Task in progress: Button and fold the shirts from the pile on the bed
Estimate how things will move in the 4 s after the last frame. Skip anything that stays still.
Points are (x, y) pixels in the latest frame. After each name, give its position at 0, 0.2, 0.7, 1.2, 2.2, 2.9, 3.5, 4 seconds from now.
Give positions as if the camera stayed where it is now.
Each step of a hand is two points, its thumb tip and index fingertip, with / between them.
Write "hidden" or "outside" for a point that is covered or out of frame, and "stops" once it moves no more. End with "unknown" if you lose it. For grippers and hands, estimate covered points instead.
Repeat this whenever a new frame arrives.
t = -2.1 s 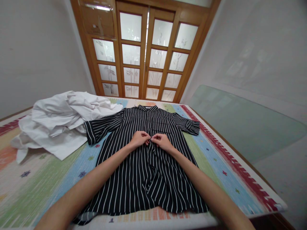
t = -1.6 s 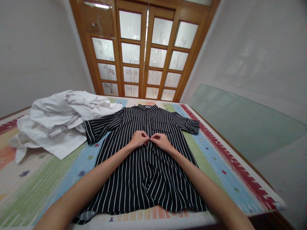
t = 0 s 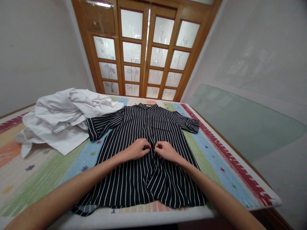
left hand: (149, 150)/(151, 151) (153, 153)/(154, 152) (151, 151)/(151, 151) (153, 151)/(151, 150) (153, 149)/(150, 152) (152, 150)/(149, 151) (150, 151)/(146, 144) (151, 150)/(148, 147)

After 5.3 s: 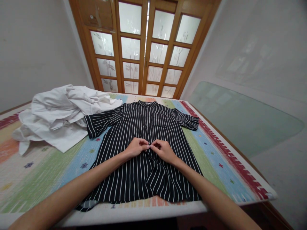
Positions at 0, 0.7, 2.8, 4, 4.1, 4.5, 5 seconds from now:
left hand: (150, 147)/(150, 147) (135, 192)/(132, 177) unknown
right hand: (150, 146)/(151, 149) (173, 191)/(170, 173) (214, 187)/(202, 174) (155, 169)/(155, 171) (155, 168)/(155, 170) (153, 168)/(154, 169) (154, 170)/(158, 169)

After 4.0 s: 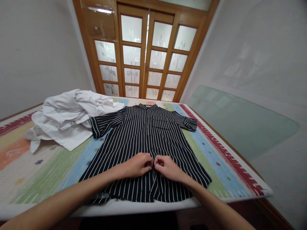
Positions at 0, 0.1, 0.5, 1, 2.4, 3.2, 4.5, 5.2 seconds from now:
left hand: (150, 169)/(152, 169) (151, 167)/(152, 167) (157, 167)/(153, 166) (155, 166)/(152, 165) (154, 167)/(152, 169) (150, 167)/(149, 169) (105, 143)/(99, 145) (111, 126)/(108, 123)
right hand: (156, 166)/(155, 168) (155, 166)/(155, 167) (153, 165)/(154, 166) (154, 167)/(158, 166) (151, 168)/(153, 166) (153, 168)/(152, 169) (205, 164)/(206, 164) (214, 182)/(203, 171)

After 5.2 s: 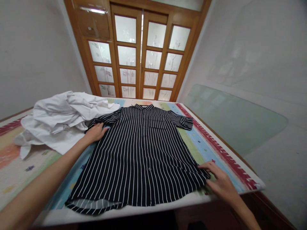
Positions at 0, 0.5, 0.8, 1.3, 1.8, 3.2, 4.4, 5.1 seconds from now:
left hand: (106, 128)/(104, 125) (110, 129)/(110, 126) (113, 132)/(111, 129) (112, 120)/(107, 110) (114, 126)/(111, 119) (132, 117)/(128, 115) (145, 110)/(143, 107) (136, 110)/(133, 108)
right hand: (209, 179)/(199, 169) (214, 185)/(201, 171) (219, 191)/(204, 178) (190, 152)/(186, 152) (161, 126)/(164, 121) (161, 119)/(164, 117) (148, 111)/(150, 109) (150, 111)/(158, 109)

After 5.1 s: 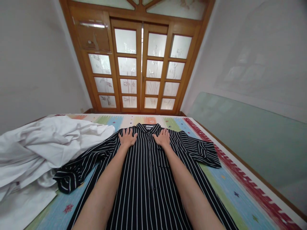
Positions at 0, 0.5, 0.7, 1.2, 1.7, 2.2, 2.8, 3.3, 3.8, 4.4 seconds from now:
black shirt with white stripes: (149, 194) (149, 196) (150, 195) (150, 201) (149, 201) (149, 204) (148, 205) (149, 201) stops
left hand: (136, 133)/(132, 129) (129, 135)/(123, 131) (129, 136)/(123, 131) (124, 139)/(124, 138) (138, 146)/(135, 141) (137, 147)/(136, 140) (139, 151)/(147, 144) (141, 153)/(149, 151) (141, 158)/(144, 159) (146, 150)/(147, 148)
right hand: (154, 134)/(164, 129) (172, 138)/(175, 134) (182, 141)/(185, 137) (220, 152)/(228, 148) (231, 151)/(234, 152) (176, 126)/(176, 124) (155, 140)/(153, 141) (174, 147)/(174, 142) (175, 146)/(177, 141) (169, 148)/(170, 142)

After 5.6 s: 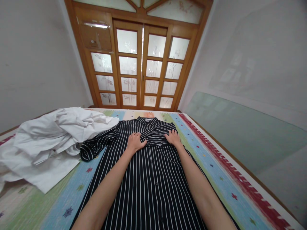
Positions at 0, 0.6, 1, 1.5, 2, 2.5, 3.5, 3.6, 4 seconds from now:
left hand: (146, 140)/(142, 137) (123, 135)/(122, 134) (95, 138)/(94, 139) (133, 120)/(133, 118) (129, 138)/(125, 131) (122, 127)/(119, 123) (134, 134)/(131, 129) (133, 133)/(130, 128) (131, 132)/(127, 127)

